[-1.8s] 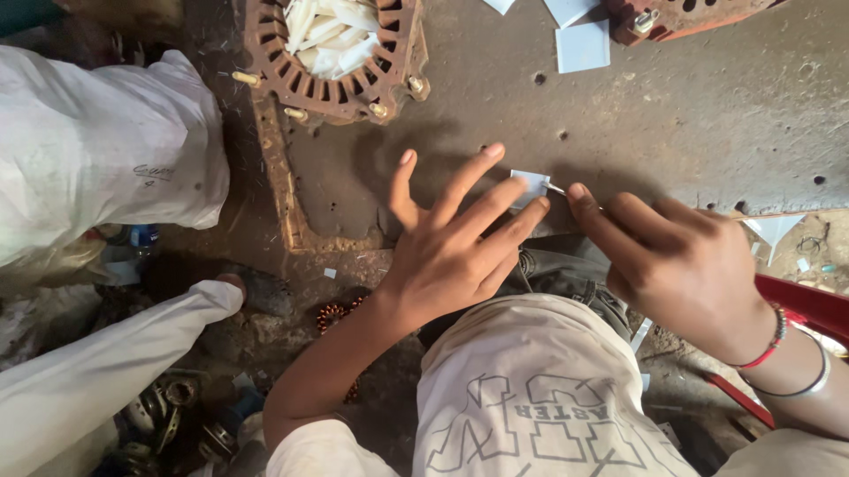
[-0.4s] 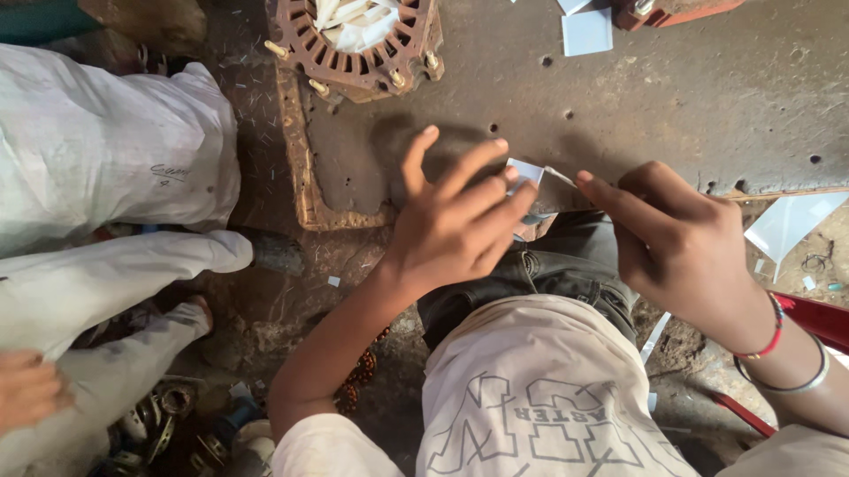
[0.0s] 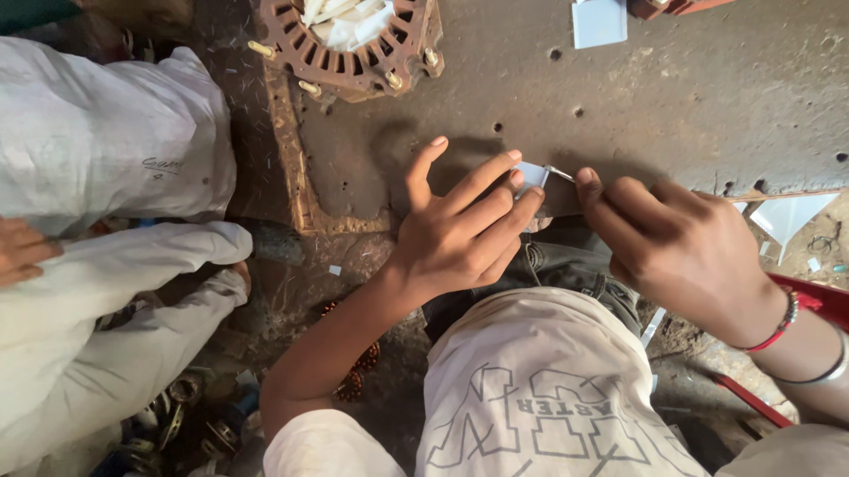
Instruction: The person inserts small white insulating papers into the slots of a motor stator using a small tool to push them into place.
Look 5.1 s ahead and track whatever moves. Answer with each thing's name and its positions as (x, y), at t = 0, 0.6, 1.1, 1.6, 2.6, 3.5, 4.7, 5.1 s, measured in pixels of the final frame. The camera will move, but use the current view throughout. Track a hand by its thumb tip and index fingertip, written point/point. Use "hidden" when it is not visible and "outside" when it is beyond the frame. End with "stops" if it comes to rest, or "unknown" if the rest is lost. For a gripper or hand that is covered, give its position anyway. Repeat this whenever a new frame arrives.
small red-handled screwdriver: (570, 179) (587, 202) (648, 158) (627, 177) (575, 205) (562, 191) (739, 159) (733, 166)
white insulating paper: (531, 176) (521, 198) hidden hidden hidden hidden hidden hidden
white insulating paper: (600, 21) (600, 21) (600, 21) (599, 17) (544, 176) (529, 186) hidden hidden
white insulating paper: outside outside outside outside hidden hidden hidden (571, 142)
left hand: (516, 219)/(537, 188) (521, 226)/(534, 205) (314, 10)/outside (592, 85)/(601, 9) (547, 224)/(562, 169) (512, 237)/(544, 193) outside (532, 175)/(560, 160)
right hand: (633, 231)/(584, 176) (658, 204)/(602, 193) (662, 163)/(649, 145) (662, 186)/(645, 172) (641, 224)/(593, 197) (643, 236)/(581, 181) (742, 182)/(725, 144) (737, 187)/(719, 152)

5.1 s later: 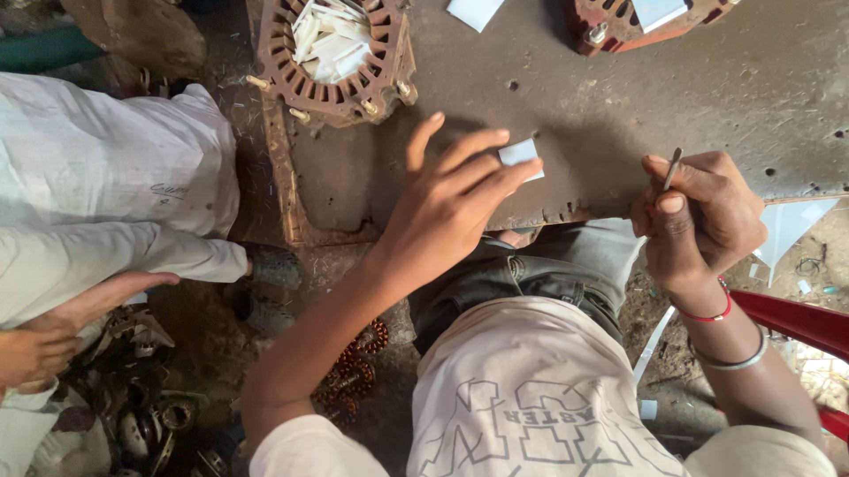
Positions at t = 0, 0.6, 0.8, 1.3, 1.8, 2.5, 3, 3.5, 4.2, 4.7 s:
small red-handled screwdriver: (669, 178) (656, 180) (665, 114) (588, 158) (532, 197) (536, 218) (549, 259) (529, 210) (672, 183) (688, 172)
white insulating paper: (521, 160) (516, 175) (509, 183) (494, 202) (503, 187) (497, 192) (488, 195) (494, 195) hidden hidden
left hand: (501, 192)/(525, 178) (518, 248)/(523, 192) (512, 246)/(523, 199) (500, 208)/(512, 183) (502, 231)/(511, 199) (506, 221)/(511, 183) (484, 215)/(492, 201) (487, 242)/(503, 212) (507, 212)/(520, 195) unknown
right hand: (671, 195)/(658, 165) (656, 189)/(639, 167) (636, 130)/(646, 82) (631, 184)/(605, 137) (603, 242)/(542, 194) (602, 236)/(548, 209) (605, 265)/(557, 249) (603, 246)/(539, 204) (681, 192)/(674, 155) (693, 179)/(678, 149)

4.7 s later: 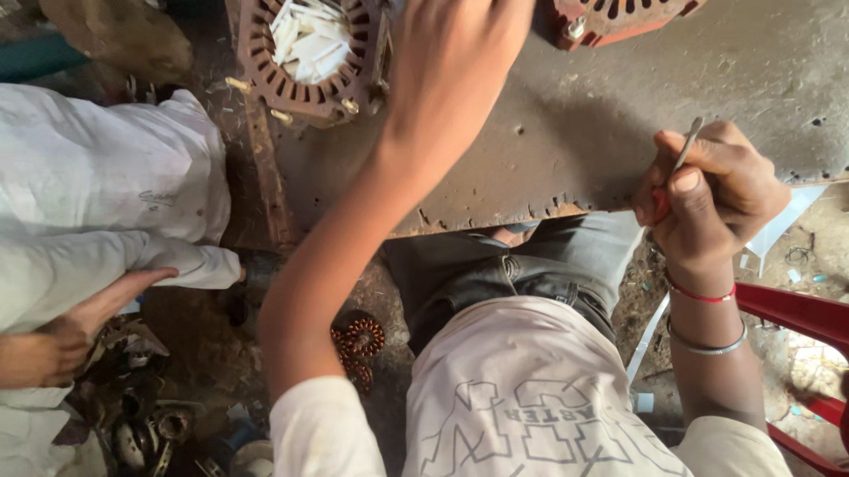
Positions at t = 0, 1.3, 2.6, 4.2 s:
small red-handled screwdriver: (678, 164) (532, 189) (540, 254) (674, 158)
right hand: (683, 171)/(668, 142) (608, 230)/(543, 181) (576, 274)/(548, 252) (681, 171)/(674, 137)

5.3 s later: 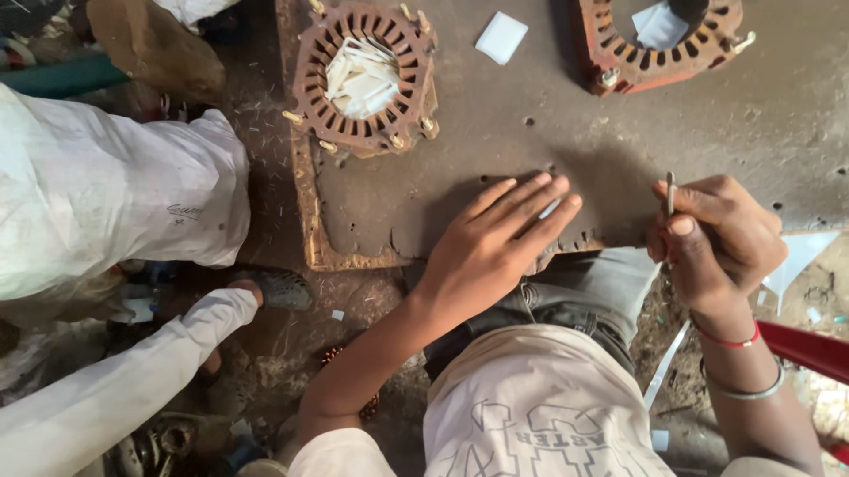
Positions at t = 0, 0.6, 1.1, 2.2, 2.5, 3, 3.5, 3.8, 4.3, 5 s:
small red-handled screwdriver: (670, 201) (572, 230) (567, 230) (563, 229) (560, 245) (567, 282) (559, 230) (557, 221) (665, 197) (727, 197)
white insulating paper: (548, 208) (538, 223) (539, 224) (537, 223) (523, 223) (525, 219) (523, 220) (527, 223) (526, 244) hidden
white insulating paper: (501, 37) (501, 37) (501, 37) (501, 37) (501, 37) (501, 37) (501, 37) (501, 37) (501, 37) (524, 163)
left hand: (545, 236)/(567, 197) (529, 264)/(550, 233) (531, 266)/(553, 230) (525, 261)/(540, 231) (530, 259)/(543, 214) (519, 244)/(523, 220) (520, 258)/(536, 232) (517, 258)/(533, 230) (529, 257)/(543, 235) (558, 110)/(543, 57)
right hand: (678, 213)/(664, 195) (636, 276)/(583, 221) (634, 282)/(580, 222) (619, 280)/(574, 220) (621, 269)/(568, 236) (613, 294)/(580, 276) (631, 268)/(570, 222) (623, 269)/(573, 217) (665, 230)/(654, 198) (731, 198)/(708, 177)

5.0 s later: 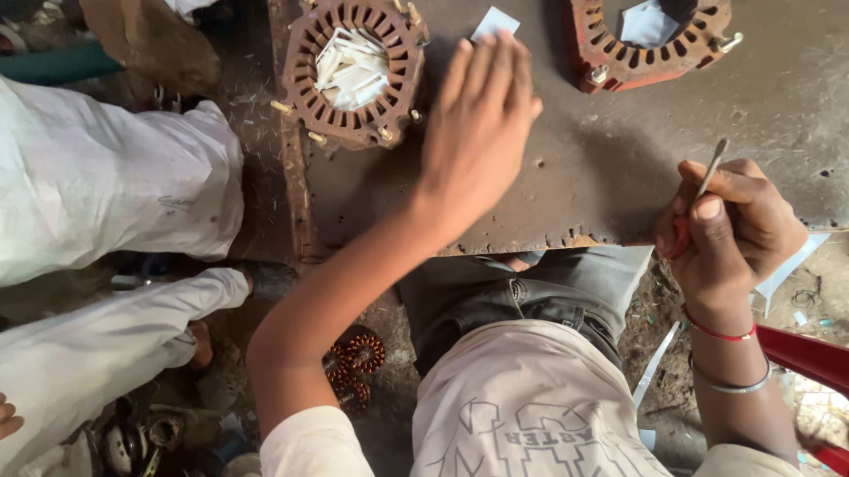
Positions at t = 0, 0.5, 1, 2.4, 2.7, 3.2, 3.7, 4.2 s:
small red-handled screwdriver: (702, 186) (657, 187) (544, 209) (544, 223) (540, 245) (548, 238) (535, 219) (536, 216)
white insulating paper: (506, 159) (522, 237) (509, 221) (506, 218) (507, 218) (498, 218) (504, 221) (504, 213)
left hand: (539, 100)/(523, 47) (511, 255)/(523, 238) (517, 255)/(524, 224) (501, 251)/(521, 213) (513, 251)/(522, 224) (486, 247)/(505, 231) (496, 240)/(515, 227) (486, 239)/(505, 216)
right hand: (705, 187)/(684, 167) (663, 196)/(650, 180) (613, 252)/(558, 209) (607, 253)/(559, 222) (613, 272)/(550, 247) (618, 273)/(565, 236) (604, 266)/(545, 214) (581, 235)/(546, 212)

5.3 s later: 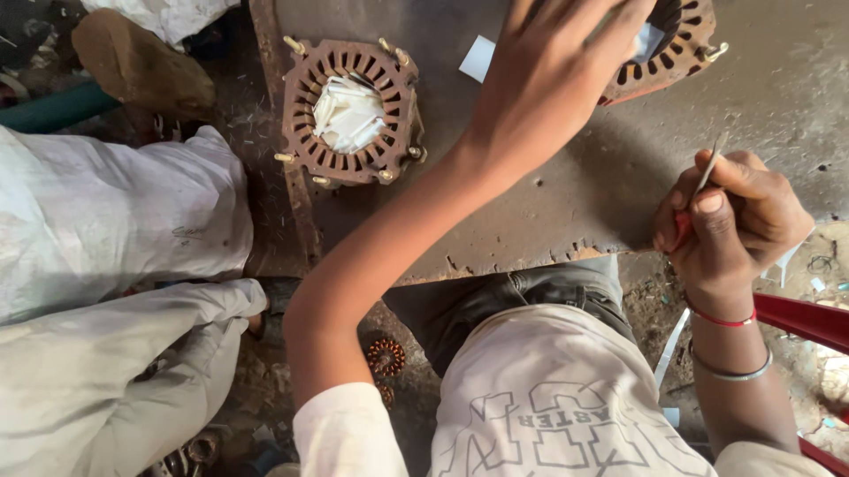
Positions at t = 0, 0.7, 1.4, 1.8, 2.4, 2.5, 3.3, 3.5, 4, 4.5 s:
small red-handled screwdriver: (703, 180) (684, 179) (550, 218) (547, 209) (549, 314) (566, 301) (538, 229) (538, 217) (660, 197) (713, 190)
white insulating paper: hidden (522, 230) (517, 216) (517, 209) (499, 219) (503, 215) (506, 217) (504, 212) (507, 241) hidden
right hand: (711, 189)/(704, 152) (696, 178)/(685, 142) (616, 263)/(559, 215) (598, 255)/(552, 204) (593, 310)/(561, 307) (610, 306)/(580, 295) (601, 261)/(547, 221) (586, 241)/(542, 211) (659, 199)/(650, 195) (733, 170)/(717, 149)

